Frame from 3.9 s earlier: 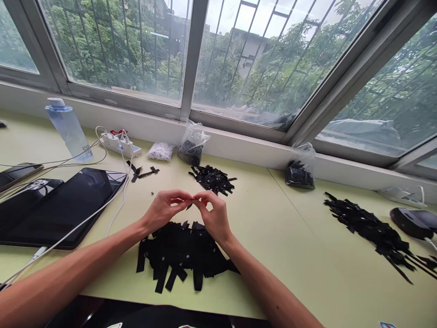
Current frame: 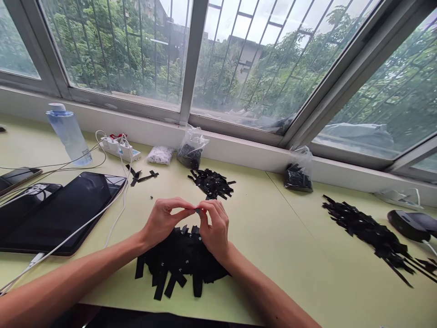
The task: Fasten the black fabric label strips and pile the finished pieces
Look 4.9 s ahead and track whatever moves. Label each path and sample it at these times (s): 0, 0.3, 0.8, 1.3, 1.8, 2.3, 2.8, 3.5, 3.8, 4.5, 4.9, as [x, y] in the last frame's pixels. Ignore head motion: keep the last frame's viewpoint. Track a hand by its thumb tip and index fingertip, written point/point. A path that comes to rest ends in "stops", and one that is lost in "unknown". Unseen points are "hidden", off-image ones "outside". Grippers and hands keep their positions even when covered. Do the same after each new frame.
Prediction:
black fabric label strip: [199, 211] [203, 203] hidden hidden hidden hidden hidden hidden hidden hidden hidden
black fabric label strip: hidden hidden hidden hidden [184, 227] [196, 217] [197, 207] [188, 202] stops
left hand: [195, 212]/[197, 211] [186, 196]/[191, 191] [152, 199]/[154, 200] [152, 189]/[155, 192] [159, 188]/[159, 185] [161, 181]/[164, 179] [198, 223]/[202, 219] [191, 207]/[192, 207] [190, 207]/[191, 211] stops
right hand: [203, 209]/[196, 211] [211, 203]/[204, 202] [228, 177]/[223, 168] [189, 226]/[188, 229] [190, 229]/[190, 233] [199, 210]/[198, 215] [206, 201]/[204, 207] [197, 208]/[192, 207] [195, 207]/[189, 205] [197, 207]/[192, 203] [196, 210]/[189, 206]

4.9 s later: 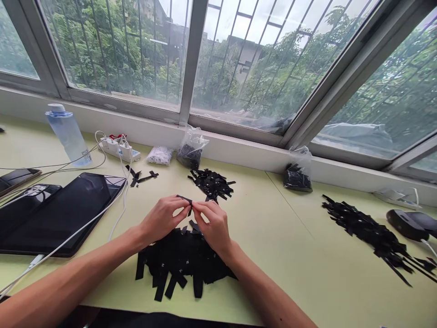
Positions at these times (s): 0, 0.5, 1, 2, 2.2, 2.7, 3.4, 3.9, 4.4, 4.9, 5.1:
left hand: [190, 208]/[193, 213] [188, 213]/[186, 221] [189, 211]/[185, 220] [183, 206]/[187, 207] [184, 205]/[187, 206] [188, 211]/[189, 211] [191, 207]/[190, 209] [189, 208]/[190, 212] [188, 204]/[187, 207] [186, 196]/[188, 195] [190, 205]/[188, 208]
right hand: [196, 210]/[189, 206] [191, 213]/[191, 220] [192, 212]/[192, 216] [198, 210]/[194, 211] [199, 207]/[193, 208] [190, 208]/[188, 209] [192, 201]/[192, 204] [190, 207]/[184, 202] [191, 211]/[192, 213] [191, 207]/[189, 212] [192, 204]/[190, 211]

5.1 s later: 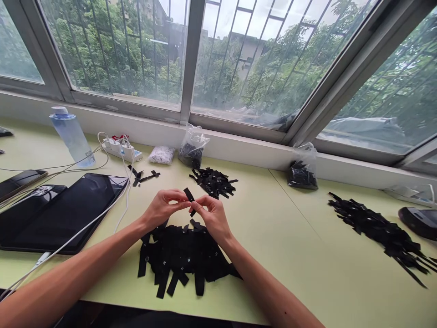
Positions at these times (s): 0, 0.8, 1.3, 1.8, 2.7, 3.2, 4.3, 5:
black fabric label strip: [190, 197] [186, 196] [191, 199] [191, 203] [195, 210] [200, 206] [195, 217] [197, 217]
left hand: [191, 203]/[189, 207] [186, 196]/[186, 196] [190, 199]/[191, 199] [191, 202]/[194, 200] [191, 207]/[194, 206] [184, 193]/[186, 193] [193, 205]/[192, 203] [196, 212]/[201, 211]
right hand: [192, 202]/[191, 210] [195, 208]/[194, 211] [196, 201]/[195, 201] [195, 202]/[194, 200] [200, 206]/[193, 207] [208, 206]/[200, 206] [207, 222]/[197, 224] [207, 212]/[199, 215]

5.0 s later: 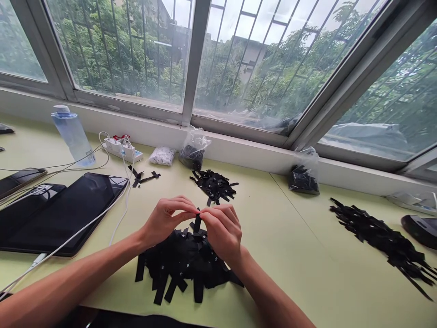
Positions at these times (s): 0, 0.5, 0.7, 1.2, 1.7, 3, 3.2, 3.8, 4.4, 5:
black fabric label strip: [197, 221] [198, 220] [198, 221] [231, 185] hidden hidden hidden hidden hidden hidden
black fabric label strip: hidden hidden hidden hidden [193, 227] [194, 204] [195, 206] [193, 214] [193, 203] [194, 206]
left hand: [196, 215]/[201, 215] [195, 217]/[199, 215] [194, 217]/[199, 217] [189, 208]/[195, 207] [195, 226]/[198, 226] [182, 200]/[184, 200] [185, 206]/[193, 196] [192, 217]/[197, 215] [192, 209]/[196, 209] [189, 209]/[195, 213]
right hand: [208, 216]/[199, 219] [203, 216]/[197, 214] [203, 216]/[196, 216] [233, 187]/[232, 184] [219, 198]/[216, 197] [204, 206]/[201, 210] [201, 213]/[200, 215] [202, 217]/[197, 219] [197, 210]/[193, 208] [199, 210]/[196, 208]

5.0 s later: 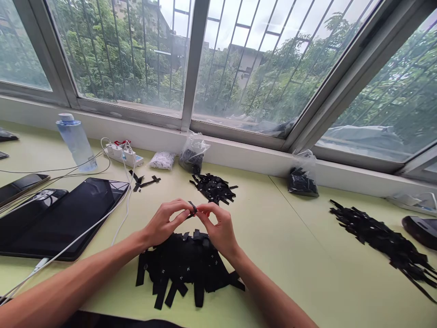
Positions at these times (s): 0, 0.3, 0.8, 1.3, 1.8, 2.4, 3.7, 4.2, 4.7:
black fabric label strip: [193, 210] [192, 214] [191, 211] [193, 212] [190, 211] [186, 219] [191, 213] stops
left hand: [189, 212]/[195, 216] [191, 213]/[194, 216] [192, 214]/[197, 216] [193, 215]/[198, 218] [190, 213]/[195, 216] [191, 212]/[190, 221] [182, 206]/[179, 210] [182, 206]/[184, 208] [194, 215]/[194, 216]
right hand: [198, 213]/[195, 211] [198, 215]/[193, 213] [197, 217]/[191, 216] [196, 218]/[192, 220] [194, 216]/[190, 215] [190, 215]/[190, 218] [199, 212]/[197, 214] [197, 213]/[191, 210] [195, 212]/[195, 215]

